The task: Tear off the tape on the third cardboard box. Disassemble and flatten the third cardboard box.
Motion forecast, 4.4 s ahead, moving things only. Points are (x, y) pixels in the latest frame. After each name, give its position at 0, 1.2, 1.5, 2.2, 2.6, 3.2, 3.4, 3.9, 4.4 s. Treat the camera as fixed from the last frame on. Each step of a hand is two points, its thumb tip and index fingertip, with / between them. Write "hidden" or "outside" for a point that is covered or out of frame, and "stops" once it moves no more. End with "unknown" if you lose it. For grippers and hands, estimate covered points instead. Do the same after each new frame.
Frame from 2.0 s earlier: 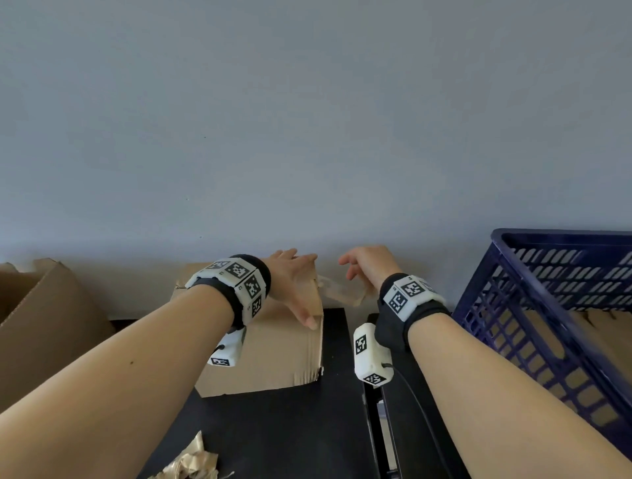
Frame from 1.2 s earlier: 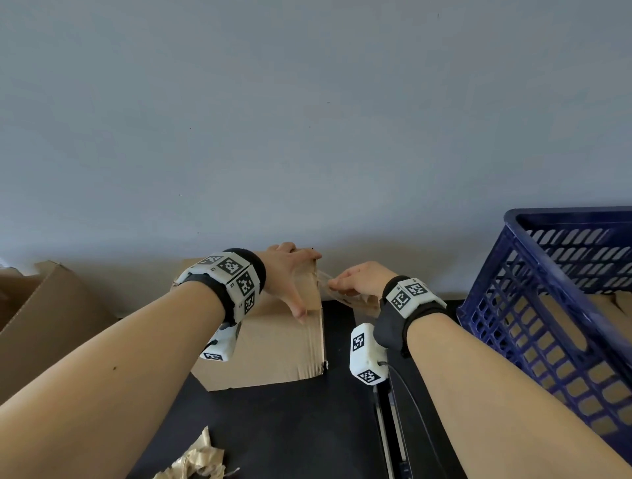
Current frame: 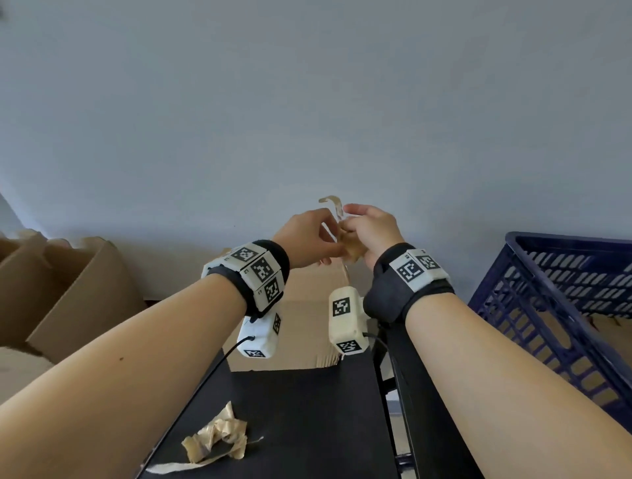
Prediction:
brown cardboard box: (298, 314) (298, 314) (298, 314) (290, 305) (292, 304) (294, 307) (297, 312) (303, 300) (314, 305)
strip of brown packing tape: (346, 233) (218, 376) (225, 405) (232, 397) stops
left hand: (347, 252)/(338, 237) (177, 377)/(180, 370) (172, 387)/(176, 385) (209, 268)/(211, 265) (231, 271)/(233, 251) (247, 280)/(238, 244) (249, 280)/(247, 259) (234, 246)/(239, 254) (268, 250)/(244, 262)
right hand: (340, 229)/(342, 209) (206, 384)/(210, 375) (212, 402)/(215, 393) (334, 328)/(329, 334) (336, 276)/(361, 269) (344, 272)/(353, 274) (345, 266)/(354, 273) (357, 242)/(366, 259) (362, 285)/(352, 274)

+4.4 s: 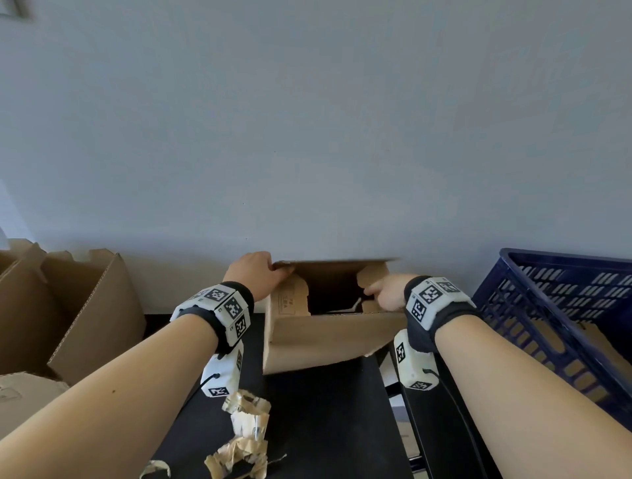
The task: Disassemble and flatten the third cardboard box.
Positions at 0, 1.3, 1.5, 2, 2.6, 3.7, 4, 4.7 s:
brown cardboard box: (330, 318) (333, 310) (335, 311) (337, 317) (345, 320) (348, 284) (343, 273) (401, 241)
left hand: (293, 265)/(269, 277) (278, 286)/(293, 269) (279, 292)/(306, 265) (274, 303)/(303, 280) (299, 300)/(330, 292) (279, 258)/(263, 242) (287, 238)/(234, 185) (316, 197)/(301, 216)
right hand: (384, 299)/(370, 287) (402, 283)/(390, 286) (402, 283)/(389, 286) (411, 280)/(396, 281) (428, 284)/(399, 286) (401, 284)/(403, 274) (404, 277)/(412, 269) (537, 276)/(545, 270)

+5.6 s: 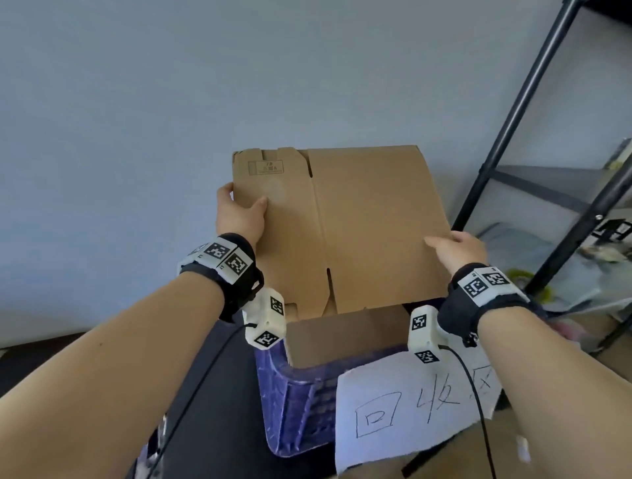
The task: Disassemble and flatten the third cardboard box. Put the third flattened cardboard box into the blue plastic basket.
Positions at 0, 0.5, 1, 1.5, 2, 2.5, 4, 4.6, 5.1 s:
brown cardboard box: (341, 229) (370, 282) (368, 333) (361, 332) (361, 332) (361, 332) hidden hidden hidden
right hand: (425, 236)/(435, 235) (430, 283)/(443, 272) (401, 301)/(406, 304) (380, 324)/(371, 325) (363, 278)/(357, 278) (335, 202)/(322, 192) outside outside outside

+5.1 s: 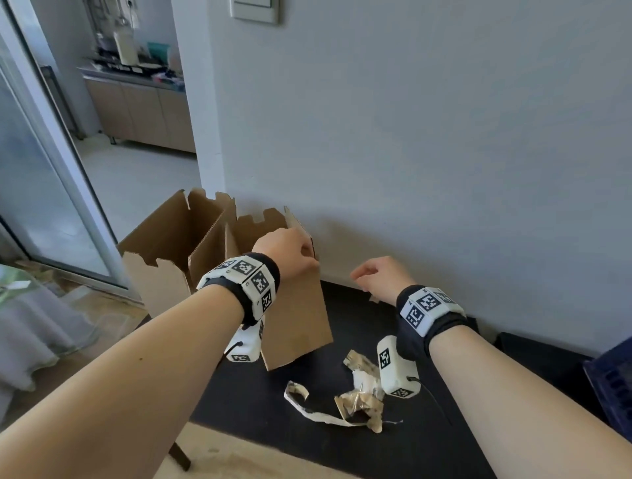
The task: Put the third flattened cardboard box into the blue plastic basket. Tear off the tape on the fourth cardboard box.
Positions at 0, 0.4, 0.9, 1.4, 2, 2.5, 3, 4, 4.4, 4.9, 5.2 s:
brown cardboard box: (286, 296) (357, 282) (346, 289) stops
left hand: (320, 259)/(312, 260) (346, 215)/(339, 221) (324, 231)/(308, 238) (369, 249)/(363, 233) (368, 258)/(363, 237) stops
right hand: (362, 277)/(350, 278) (419, 259)/(404, 252) (394, 272)/(389, 256) (388, 265)/(379, 255) (387, 264)/(379, 257) (387, 264)/(376, 256) (387, 261)/(378, 262) (387, 253)/(378, 257) (381, 243)/(373, 247) (377, 247)/(375, 247) (378, 254)/(381, 255)

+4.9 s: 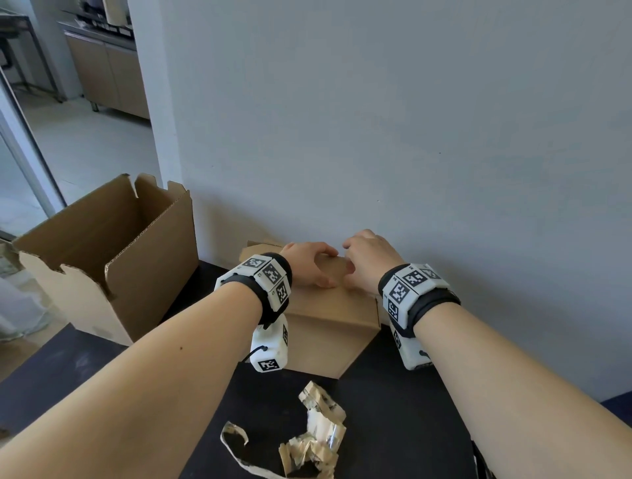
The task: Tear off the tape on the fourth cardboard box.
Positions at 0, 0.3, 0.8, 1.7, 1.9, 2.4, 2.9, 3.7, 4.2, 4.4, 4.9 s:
right hand: (349, 269)/(347, 267) (349, 278)/(353, 278) (356, 273)/(344, 277) (351, 276)/(353, 276) (353, 275)/(351, 276) (355, 275)/(349, 280) (350, 274)/(348, 268) (360, 279)/(348, 281) (351, 281)/(349, 282) (362, 272)/(355, 272) (352, 266)/(347, 272)

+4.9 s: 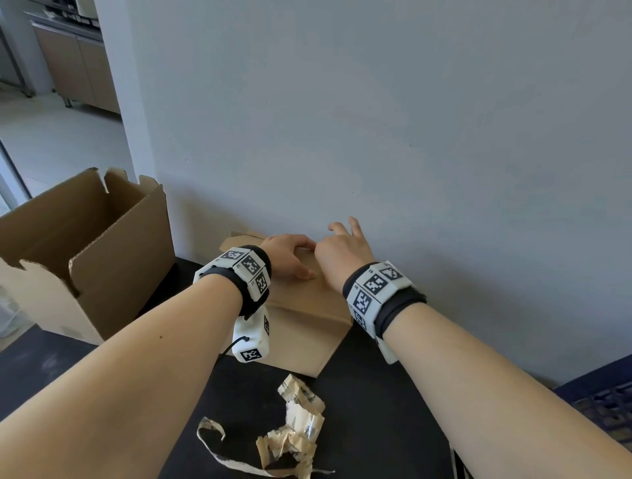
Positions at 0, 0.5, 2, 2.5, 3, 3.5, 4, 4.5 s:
strip of brown packing tape: hidden hidden (337, 289) (337, 289) (344, 290) (356, 298) (369, 299) (366, 303)
left hand: (315, 274)/(317, 249) (315, 272)/(318, 248) (315, 276)/(319, 253) (318, 274)/(321, 254) (317, 273)/(320, 254) (317, 273)/(320, 253) (323, 275)/(330, 255) (356, 317)/(364, 292)
right hand: (328, 258)/(323, 263) (326, 279)/(328, 281) (330, 278)/(330, 280) (338, 278)/(334, 267) (345, 282)/(344, 290) (353, 300)/(363, 288) (377, 306)/(359, 287) (368, 307)/(371, 297)

